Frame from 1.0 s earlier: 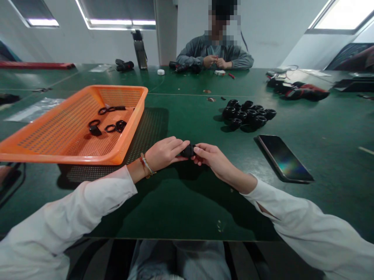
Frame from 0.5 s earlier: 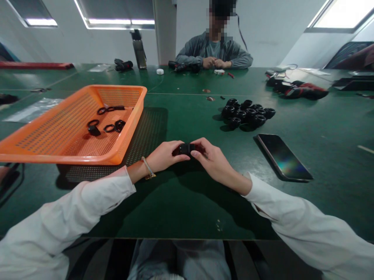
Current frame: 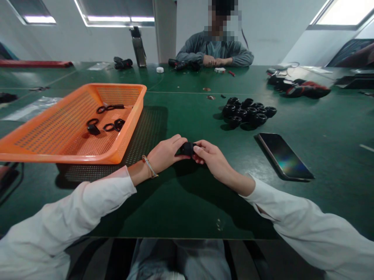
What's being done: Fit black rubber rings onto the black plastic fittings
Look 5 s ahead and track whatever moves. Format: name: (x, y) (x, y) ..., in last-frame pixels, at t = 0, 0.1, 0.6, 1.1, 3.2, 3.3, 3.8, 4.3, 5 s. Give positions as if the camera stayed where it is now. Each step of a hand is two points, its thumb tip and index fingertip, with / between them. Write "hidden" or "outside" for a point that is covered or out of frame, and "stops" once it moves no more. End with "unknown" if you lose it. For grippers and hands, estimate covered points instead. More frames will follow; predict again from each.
black plastic fitting: (187, 149) (188, 149) (190, 153) (195, 144) (236, 123) (236, 123) (243, 121) stops
black plastic fitting: (93, 129) (93, 129) (93, 129) (93, 129) (122, 118) (119, 114) (187, 145) (189, 149) (190, 151)
left hand: (188, 156)/(186, 146) (188, 155)/(187, 145) (186, 153)/(189, 147) (187, 155)/(186, 144) (132, 122)/(123, 122) (130, 116)/(118, 119) (192, 151)/(188, 138) (179, 154)/(185, 143) (188, 158)/(188, 147)
right hand: (192, 147)/(191, 150) (192, 148)/(192, 151) (192, 148)/(195, 155) (199, 140)/(198, 139) (232, 124)/(233, 118) (231, 123)/(233, 117) (204, 130)/(192, 133) (196, 150)/(187, 145) (202, 149)/(187, 145)

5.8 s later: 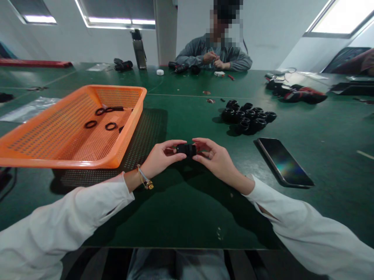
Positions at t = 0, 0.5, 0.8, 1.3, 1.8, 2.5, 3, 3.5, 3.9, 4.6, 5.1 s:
left hand: (186, 158)/(185, 143) (190, 158)/(190, 139) (186, 161)/(189, 146) (182, 163)/(185, 151) stops
right hand: (193, 158)/(189, 143) (186, 159)/(186, 160) (190, 163)/(186, 148) (192, 163)/(186, 152) (194, 158)/(189, 147) stops

